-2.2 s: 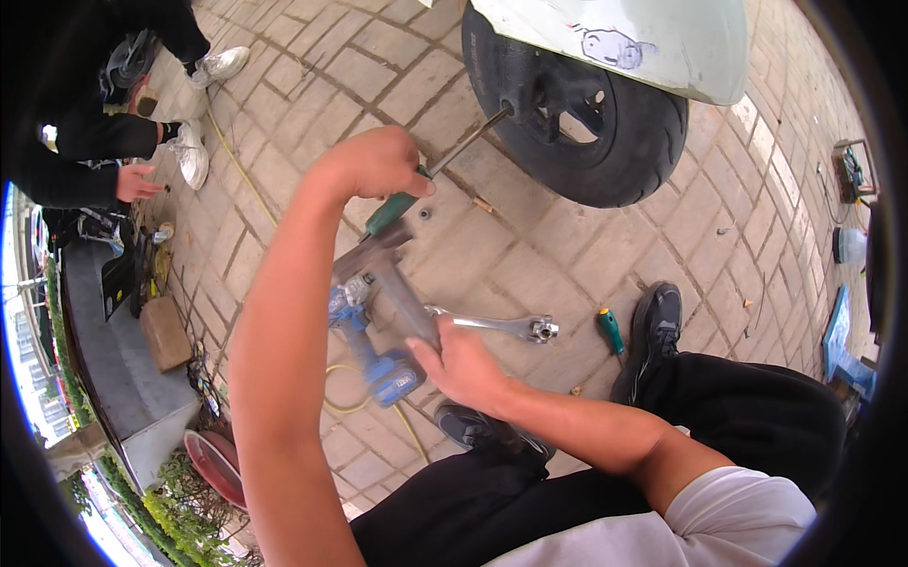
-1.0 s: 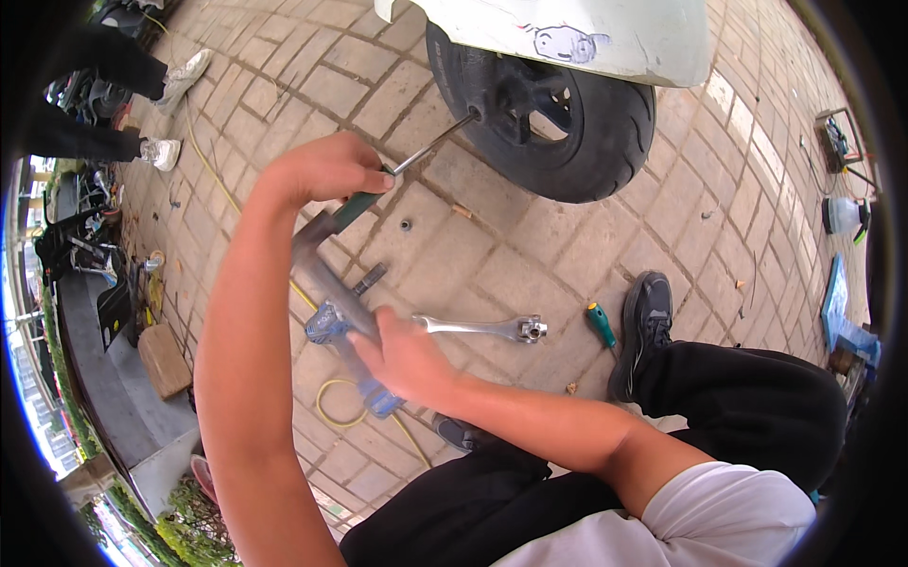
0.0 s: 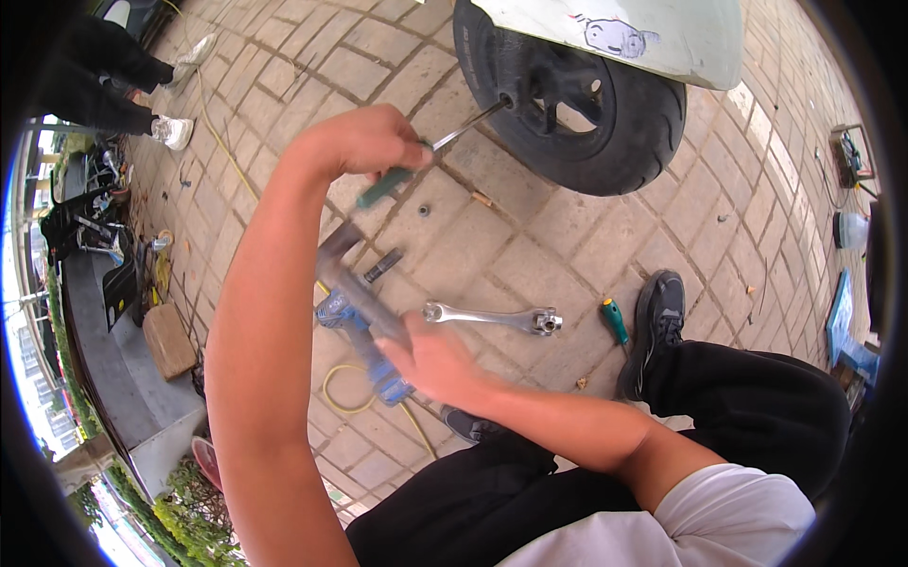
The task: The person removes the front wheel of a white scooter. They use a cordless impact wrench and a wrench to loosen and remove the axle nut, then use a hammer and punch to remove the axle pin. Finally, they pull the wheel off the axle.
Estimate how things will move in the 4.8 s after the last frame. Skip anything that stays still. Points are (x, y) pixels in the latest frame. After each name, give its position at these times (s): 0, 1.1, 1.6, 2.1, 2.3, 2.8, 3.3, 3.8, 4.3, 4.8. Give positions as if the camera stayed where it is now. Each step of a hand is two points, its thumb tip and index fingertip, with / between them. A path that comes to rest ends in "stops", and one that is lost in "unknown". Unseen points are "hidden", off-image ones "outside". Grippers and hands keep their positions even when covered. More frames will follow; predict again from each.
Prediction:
long green-handled screwdriver: (421, 156) (431, 161) (443, 148) (473, 125) (473, 123) (486, 114) (486, 114) (483, 113) (398, 188) (435, 265)
metal hammer: (386, 322) (390, 350) (408, 316) (422, 314) (415, 334) (451, 276) (440, 325) (556, 286) (681, 229) (681, 229)
left hand: (427, 153)/(403, 169) (437, 155)/(412, 168) (445, 146)/(423, 161) (462, 131)/(441, 146) (463, 130)/(443, 141) (283, 105)/(288, 109) (217, 157)/(237, 149) (451, 149)/(427, 131) (378, 229)/(369, 215) (461, 264)/(435, 211)
right hand: (378, 358)/(404, 347) (390, 366)/(415, 354) (407, 335)/(435, 334) (411, 343)/(438, 335) (411, 340)/(441, 328) (435, 293)/(457, 293) (437, 346)/(464, 329) (542, 307)/(554, 284) (696, 180)/(696, 159) (628, 57)/(614, 34)

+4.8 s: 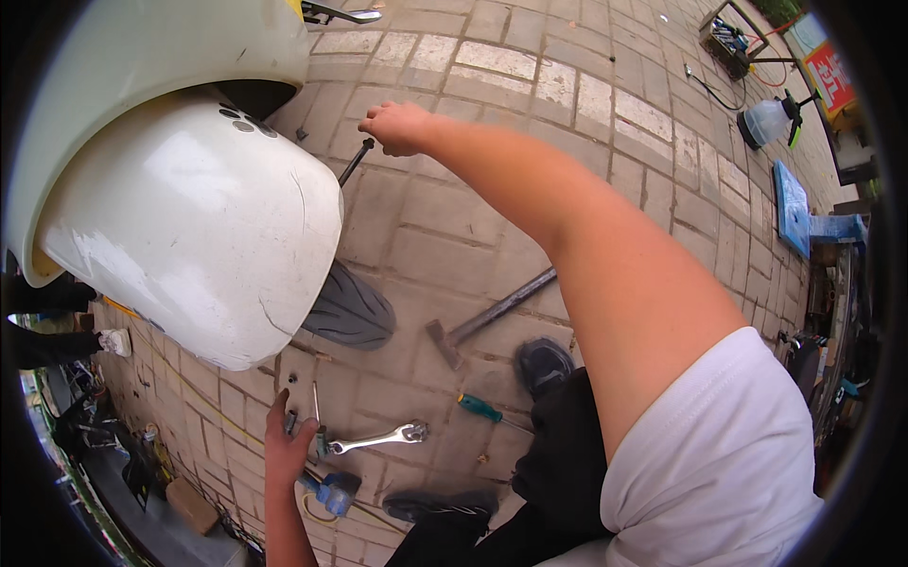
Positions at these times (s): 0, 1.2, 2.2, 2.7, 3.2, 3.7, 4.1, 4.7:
scooter front wheel: (348, 305) (368, 302) (365, 303) (354, 316) stops
long black axle bolt: (355, 162) (426, 180) stops
small metal axle spacer: hidden hidden hidden (367, 375) (373, 383) (397, 373) (403, 367) (304, 381)
small metal axle spacer: hidden hidden hidden (354, 390) (369, 386) (406, 368) (414, 365) (555, 162)
left hand: (311, 430)/(282, 395) (366, 302)/(307, 291) (280, 304)/(289, 297) (383, 388)/(349, 378) (394, 390)/(362, 397) (412, 382)/(383, 382) (416, 380)/(395, 374) (302, 386)/(300, 383)
right hand: (390, 148)/(369, 132) (383, 215)/(387, 210) (351, 310)/(363, 259) (386, 374)/(373, 371) (391, 374)/(380, 370) (418, 361)/(408, 349) (422, 349)/(411, 344) (551, 159)/(562, 146)

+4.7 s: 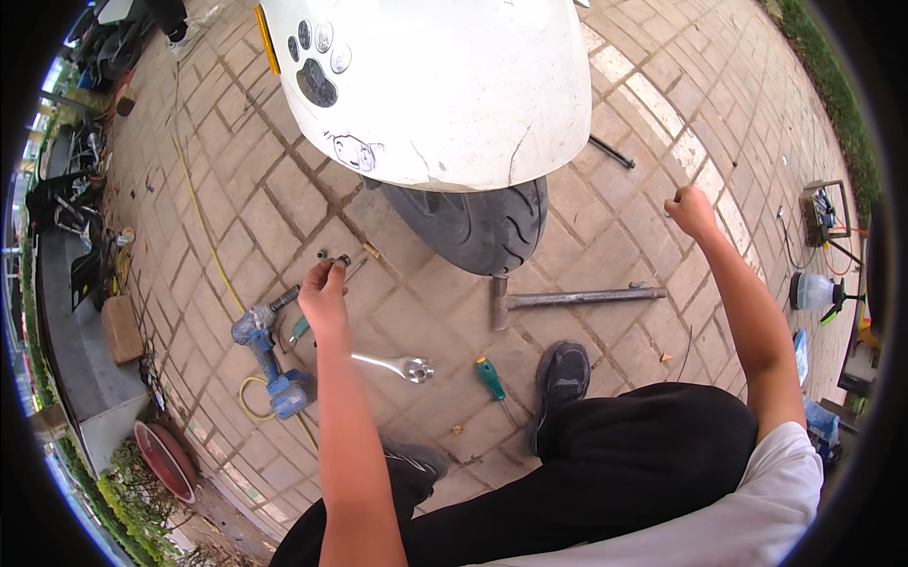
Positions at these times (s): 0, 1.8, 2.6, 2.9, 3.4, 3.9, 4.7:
metal hammer: (570, 298) (570, 298) (570, 298) (570, 298) (570, 298) (570, 298) (579, 270)
scooter front wheel: (471, 223) (399, 224) (390, 224) (388, 222) (363, 220) (376, 182) (402, 183)
small metal axle spacer: (670, 210) (638, 159) stops
left hand: (337, 265)/(334, 262) (402, 239)/(363, 189) (401, 262)/(361, 208) (416, 262)/(368, 205) (356, 280)/(326, 217) (289, 201)/(237, 180) (305, 334)/(293, 318)
right hand: (664, 206)/(674, 202) (453, 216)/(453, 189) (411, 328)/(418, 247) (405, 331)/(423, 233) (381, 330)/(403, 237) (470, 339)/(471, 298) (585, 283)/(586, 262)

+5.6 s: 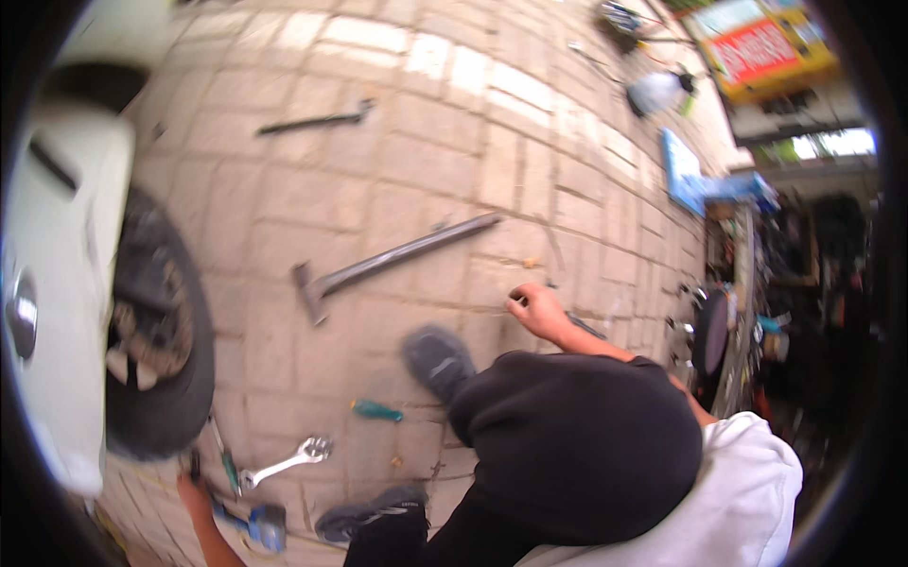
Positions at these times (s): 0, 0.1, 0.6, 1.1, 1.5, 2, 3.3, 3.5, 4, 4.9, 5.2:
blue cordless impact wrench: (244, 519) (239, 507) (237, 510) (234, 513) (252, 529) (268, 435) (427, 232) (411, 224) (412, 228) (411, 210) (418, 204)
scooter front wheel: (153, 326) (153, 326) (153, 326) (153, 326) (153, 326) (153, 326) (157, 340) stops
black impact socket: (196, 465) (195, 462) (205, 439) stops
long socket extension bar: (585, 326) (585, 326) (580, 327) (572, 318) (452, 296) (347, 375) (230, 221) (217, 215) (222, 213) (212, 208) (218, 202)
left hand: (201, 482)/(188, 473) (198, 473)/(186, 467) (192, 455)/(161, 440) (244, 505)/(239, 506) (269, 528)/(254, 522) (289, 448)/(253, 443) (112, 421)/(96, 429) (112, 424)/(101, 428) (119, 420)/(103, 425) (126, 421)/(100, 424) (122, 415)/(97, 420)
right hand: (511, 306)/(515, 299) (542, 315)/(547, 309) (574, 355)/(582, 340) (572, 328)/(578, 314) (464, 309)/(463, 294) (347, 387)/(358, 377) (423, 253)/(399, 225) (411, 238)/(384, 215) (419, 219)/(384, 202) (405, 221)/(384, 195) (412, 222)/(395, 201)

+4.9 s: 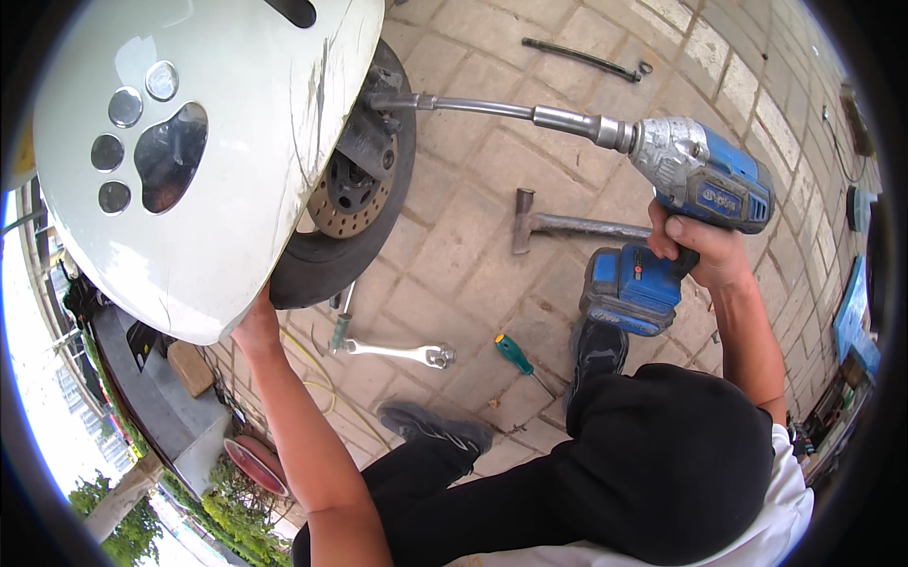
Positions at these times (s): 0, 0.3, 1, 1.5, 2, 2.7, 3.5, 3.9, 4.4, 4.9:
blue cordless impact wrench: (681, 220) (688, 218) (675, 260) (651, 255) (661, 245) (694, 232) (685, 171) stops
scooter front wheel: (343, 198) (343, 194) (341, 193) (340, 196) (338, 195) (342, 196) (352, 211) (337, 219) (319, 265) (330, 251)
long socket extension bar: (485, 108) (489, 105) (509, 140) (488, 140) (483, 136) (540, 129) (591, 139) stops
left hand: (262, 260)/(228, 251) (261, 253)/(227, 246) (260, 249)/(233, 242) (257, 250)/(228, 242) (254, 252)/(224, 244) (260, 254)/(227, 246) (264, 254)/(229, 244) (274, 273)/(222, 262) (255, 298)/(206, 286) (274, 295)/(236, 279)
right hand: (671, 226)/(656, 183) (674, 230)/(664, 196) (667, 265)/(655, 227) (649, 251)/(627, 222) (650, 250)/(637, 217) (686, 233)/(674, 197) (446, 181)/(459, 163) (461, 183)/(471, 168) (445, 173)/(453, 148) (491, 230)/(495, 207)

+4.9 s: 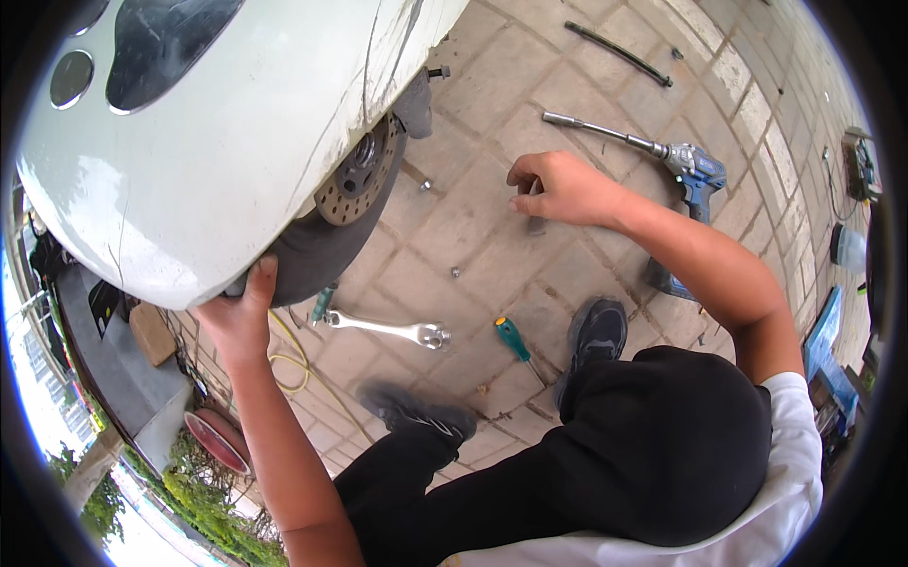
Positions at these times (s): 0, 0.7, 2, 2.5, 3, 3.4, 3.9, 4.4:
scooter front wheel: (329, 210) (318, 199) (330, 176) (337, 167) (338, 169) (344, 168) (350, 211) (258, 186)
black brake caliper: hidden hidden (416, 33) (414, 30) (410, 37) (409, 27) (458, 52) hidden
left hand: (267, 254)/(220, 233) (271, 243)/(184, 219) (254, 248)/(198, 234) (240, 209)/(198, 192) (236, 207)/(203, 186) (254, 199)/(204, 181) (300, 216)/(227, 197) (302, 207)/(210, 189)
right hand: (517, 206)/(519, 182) (481, 211)/(474, 194) (423, 40)/(417, 26) (427, 20)/(424, 20) (363, 29)/(376, 36) (386, 19)/(391, 43) (404, 11)/(403, 32) outside

